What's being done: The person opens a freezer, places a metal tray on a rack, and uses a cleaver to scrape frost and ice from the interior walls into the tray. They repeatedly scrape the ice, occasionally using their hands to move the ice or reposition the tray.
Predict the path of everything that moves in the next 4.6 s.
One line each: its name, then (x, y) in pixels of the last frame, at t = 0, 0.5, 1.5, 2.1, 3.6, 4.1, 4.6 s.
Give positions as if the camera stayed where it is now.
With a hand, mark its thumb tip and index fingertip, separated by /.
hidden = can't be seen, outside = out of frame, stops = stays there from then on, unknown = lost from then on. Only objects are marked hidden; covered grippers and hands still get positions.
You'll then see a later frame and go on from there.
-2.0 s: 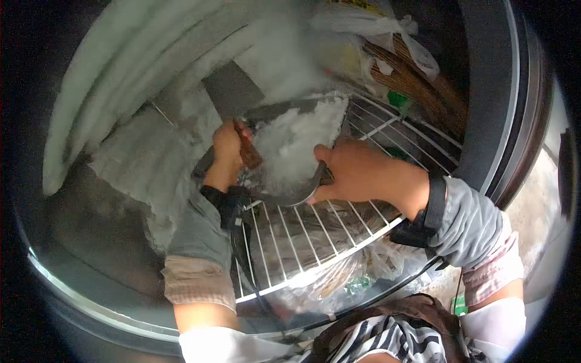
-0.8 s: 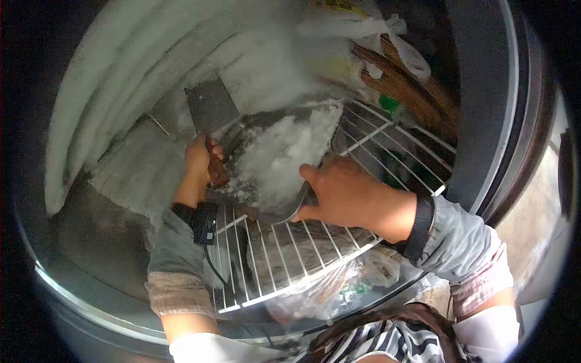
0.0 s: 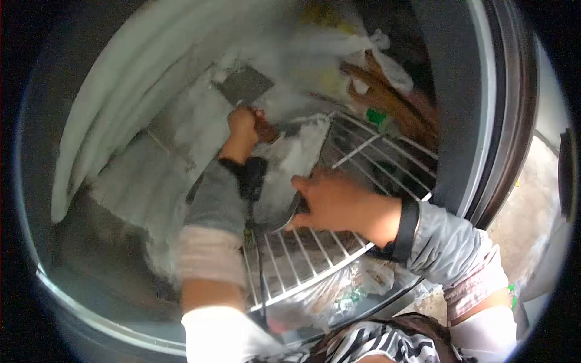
cleaver with wooden handle: (245, 91) (271, 95) (263, 64) (215, 117) (206, 111) (197, 126) (204, 116)
rectangular metal tray: (283, 168) (293, 165) (300, 154) (273, 171) (258, 181) (236, 171) (226, 176)
left hand: (245, 105)/(251, 108) (270, 106)/(277, 106) (266, 85)/(264, 88) (208, 129)/(208, 136) (285, 211)/(272, 205) (247, 198)/(245, 189) (239, 198)/(238, 197)
right hand: (293, 224)/(299, 184) (293, 225)/(300, 185) (294, 225)/(302, 186) (297, 217)/(302, 175) (268, 124)/(267, 111) (229, 108)/(230, 92) (226, 102)/(239, 89)

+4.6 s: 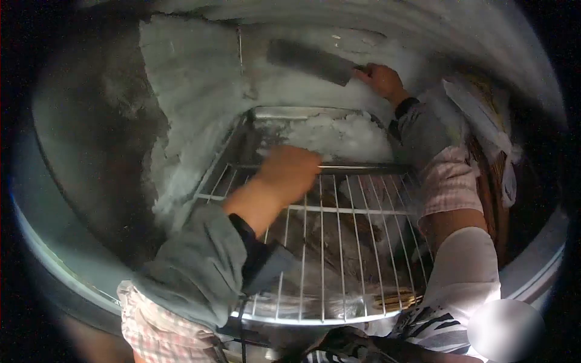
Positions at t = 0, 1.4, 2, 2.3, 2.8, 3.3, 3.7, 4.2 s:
cleaver with wooden handle: (318, 64) (315, 68) (319, 65) (319, 65) (317, 70) (315, 83) stops
left hand: (310, 173)/(306, 169) (302, 168)/(298, 160) (311, 168)/(301, 161) (310, 167)/(301, 161) (307, 169)/(300, 163) (308, 167)/(298, 162) (311, 165)/(302, 159) (307, 172)/(300, 166)
right hand: (354, 72)/(367, 72) (350, 74)/(359, 72) (352, 77)/(360, 73) (351, 78)/(360, 76) (349, 79)/(356, 80) (348, 87)/(359, 85) (351, 88)/(361, 85) (351, 91)/(359, 89)

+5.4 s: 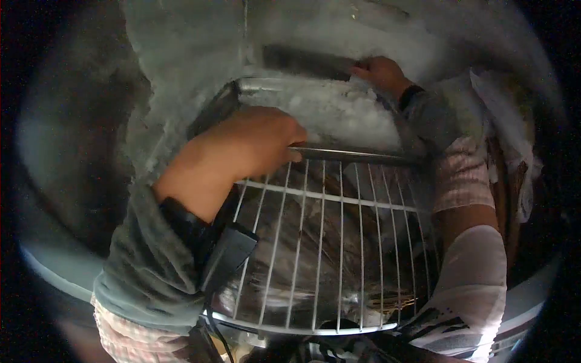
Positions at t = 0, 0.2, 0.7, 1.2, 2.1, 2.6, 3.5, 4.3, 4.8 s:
cleaver with wooden handle: (314, 64) (314, 44) (305, 54) (336, 37) (363, 45) (413, 62) (467, 155) (375, 76) (316, 48)
rectangular metal tray: (309, 116) (306, 117) (307, 125) (328, 116) (330, 117) (353, 146) (371, 175) stops
left hand: (294, 159)/(290, 149) (279, 159)/(282, 153) (277, 163)/(283, 162) (298, 173)/(304, 168) (295, 153)/(294, 143) (319, 211)/(326, 188) (405, 282)/(378, 213) (342, 82)/(340, 92) (277, 47)/(277, 38)
right hand: (353, 69)/(368, 70) (352, 63)/(366, 66) (343, 67)/(355, 68) (377, 74)/(384, 67) (414, 52)/(422, 44) (460, 145)/(472, 140) (428, 196)/(433, 168) (438, 347)/(501, 296) (432, 331)/(441, 323)

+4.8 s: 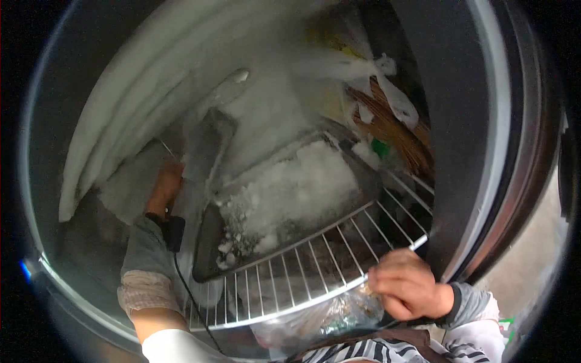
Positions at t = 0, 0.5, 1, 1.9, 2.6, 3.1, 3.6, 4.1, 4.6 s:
cleaver with wooden handle: (205, 152) (200, 156) (216, 158) (215, 195) (202, 208) (233, 139) (245, 121) (241, 131) (230, 141)
rectangular metal tray: (286, 203) (286, 203) (286, 203) (286, 203) (286, 203) (270, 186) (273, 165) (272, 164) (268, 166)
left hand: (184, 173)/(182, 166) (175, 172)/(178, 160) (186, 171)/(191, 159) (203, 194)/(215, 192) (236, 206)/(241, 204) (276, 221)/(269, 209) (281, 192)/(269, 193) (279, 195)/(265, 189) (278, 194)/(263, 190)
right hand: (382, 293)/(373, 284) (381, 292)/(369, 287) (372, 292)/(360, 286) (291, 315)/(290, 271) (268, 251)/(260, 219) (264, 158)/(261, 143) (268, 146)/(267, 135) (269, 153)/(264, 139) (258, 164)/(254, 152)

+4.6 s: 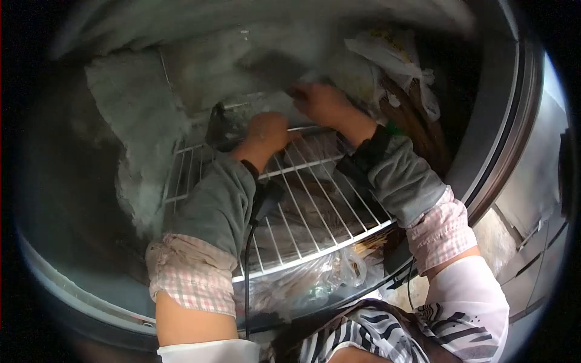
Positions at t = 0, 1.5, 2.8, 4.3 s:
cleaver with wooden handle: (277, 71) (303, 84) (247, 76) (190, 62)
rectangular metal tray: (281, 113) (281, 113) (315, 110) (293, 113)
left hand: (298, 139)/(279, 132) (297, 137)/(276, 133) (235, 84)/(241, 89) (169, 60)/(166, 55)
right hand: (299, 102)/(294, 91) (306, 102)/(305, 94) (291, 118)/(290, 110) (313, 142)/(310, 136)

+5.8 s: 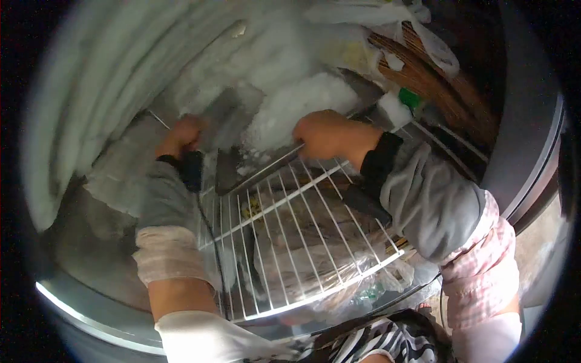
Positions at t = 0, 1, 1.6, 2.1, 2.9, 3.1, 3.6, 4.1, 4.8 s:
cleaver with wooden handle: (221, 120) (194, 118) (198, 103) (187, 110) (231, 92) (219, 99) (246, 70) (259, 57) (240, 92)
rectangular metal tray: (289, 123) (294, 122) (298, 122) (293, 123) (300, 120) (295, 120) (301, 119) (307, 114) (296, 117)
left hand: (198, 123)/(195, 132) (181, 127)/(178, 136) (178, 114)/(180, 121) (167, 129)/(171, 123) (218, 97)/(211, 90) (200, 117)/(196, 111) (223, 95)/(225, 82) (240, 71)/(239, 62) (210, 103)/(213, 90)

